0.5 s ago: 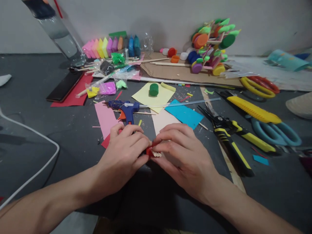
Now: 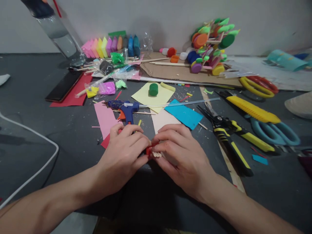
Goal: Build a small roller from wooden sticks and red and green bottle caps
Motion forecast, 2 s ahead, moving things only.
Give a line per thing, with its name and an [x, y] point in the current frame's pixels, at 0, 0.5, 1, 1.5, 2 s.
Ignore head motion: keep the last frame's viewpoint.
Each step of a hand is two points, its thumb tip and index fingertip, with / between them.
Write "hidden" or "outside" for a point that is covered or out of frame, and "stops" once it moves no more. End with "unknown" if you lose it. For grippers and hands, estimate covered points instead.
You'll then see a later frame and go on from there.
red bottle cap with wooden sticks: [151, 152] [154, 151] [155, 151] [91, 96] [93, 98]
left hand: [151, 150]/[148, 149] [152, 152]/[152, 148] [148, 153]/[155, 146] [97, 107]/[88, 87] [100, 111]/[96, 89]
right hand: [152, 151]/[153, 153] [154, 162]/[157, 141] [158, 159]/[156, 143] [152, 131]/[151, 126] [121, 118]/[127, 114]

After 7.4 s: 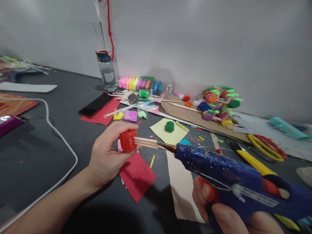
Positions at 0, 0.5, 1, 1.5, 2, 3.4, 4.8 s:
red bottle cap with wooden sticks: [131, 141] [129, 139] [125, 134] [114, 123] [133, 142] [161, 179] [157, 179]
green bottle cap: [170, 127] [170, 127] [170, 127] [170, 127] [169, 126] [245, 203] [236, 206]
blue hot glue gun: hidden hidden [207, 166] [144, 146] [149, 150] stops
left hand: [140, 142]/[139, 129] [138, 140]/[136, 127] [136, 137]/[131, 122] [131, 131]/[122, 114] [143, 146]/[141, 132] [164, 193]/[164, 171] [150, 183]/[160, 165]

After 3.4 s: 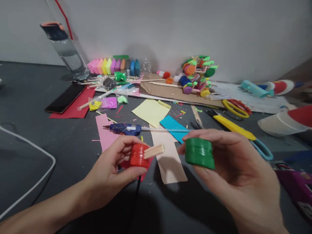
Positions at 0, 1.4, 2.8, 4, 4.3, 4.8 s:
red bottle cap with wooden sticks: [141, 156] [137, 156] [141, 162] [138, 163] stops
green bottle cap: [199, 153] [193, 159] [197, 171] [191, 168] stops
left hand: [145, 167]/[143, 147] [131, 162]/[137, 143] [135, 166]/[142, 147] [132, 165]/[142, 149] stops
right hand: [191, 156]/[197, 140] [193, 170]/[198, 145] [196, 175]/[200, 147] [193, 173]/[194, 152] [192, 173]/[191, 152] [191, 175]/[190, 154]

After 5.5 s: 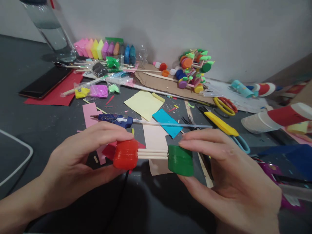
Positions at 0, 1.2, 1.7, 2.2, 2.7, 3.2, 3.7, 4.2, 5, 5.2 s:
red bottle cap with wooden sticks: [128, 155] [128, 154] [129, 153] [129, 151] [129, 149] [133, 148] [147, 162] [148, 161] stops
green bottle cap: [181, 161] [181, 158] [180, 160] [179, 160] [176, 159] [172, 155] [175, 169] [175, 167] stops
left hand: [123, 157]/[132, 140] [121, 155]/[131, 140] [123, 156]/[133, 138] [122, 154]/[131, 138] [124, 152]/[131, 135] [133, 153]/[135, 140] [148, 165]/[150, 153] [148, 164]/[151, 154] [148, 163]/[149, 154] [147, 162]/[148, 151]
right hand: [180, 165]/[179, 147] [180, 165]/[180, 146] [179, 166]/[179, 145] [176, 167]/[177, 148] [173, 166]/[173, 149] [172, 160]/[171, 146] [175, 172]/[173, 162] [175, 172]/[174, 162] [175, 168]/[174, 158] [174, 168]/[172, 159]

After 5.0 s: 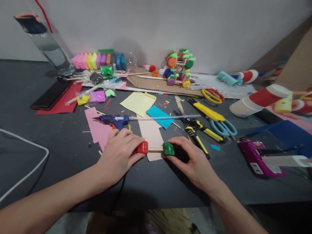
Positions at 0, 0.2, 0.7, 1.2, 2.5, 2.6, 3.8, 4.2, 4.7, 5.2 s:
left hand: [145, 151]/[145, 143] [144, 150]/[144, 142] [144, 150]/[143, 142] [142, 149]/[142, 142] [142, 149]/[142, 141] [142, 149]/[142, 141] [141, 150]/[141, 141] [139, 149]/[140, 137] [130, 134]/[133, 123] [124, 130]/[132, 118]
right hand: [168, 152]/[166, 144] [168, 153]/[165, 145] [166, 152]/[165, 147] [165, 152]/[164, 146] [166, 153]/[166, 152] [166, 153]/[166, 152] [164, 157]/[162, 142] [163, 158]/[163, 144] [176, 141]/[176, 138] [171, 146]/[172, 137]

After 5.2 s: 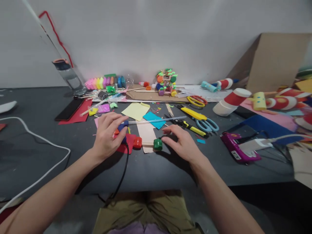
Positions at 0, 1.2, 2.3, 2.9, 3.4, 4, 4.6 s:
red bottle cap with wooden sticks: [138, 142] [137, 144] [141, 160] [140, 161] stops
green bottle cap: [157, 144] [157, 145] [163, 162] stops
left hand: [124, 127]/[129, 118] [129, 145]/[131, 133] [140, 167]/[141, 156] [140, 168]/[138, 153] [88, 165]/[89, 160] [91, 164]/[92, 159] [92, 164]/[95, 159]
right hand: [160, 138]/[161, 133] [156, 147]/[155, 139] [165, 167]/[164, 158] [166, 166]/[165, 153] [174, 162]/[174, 154] unknown

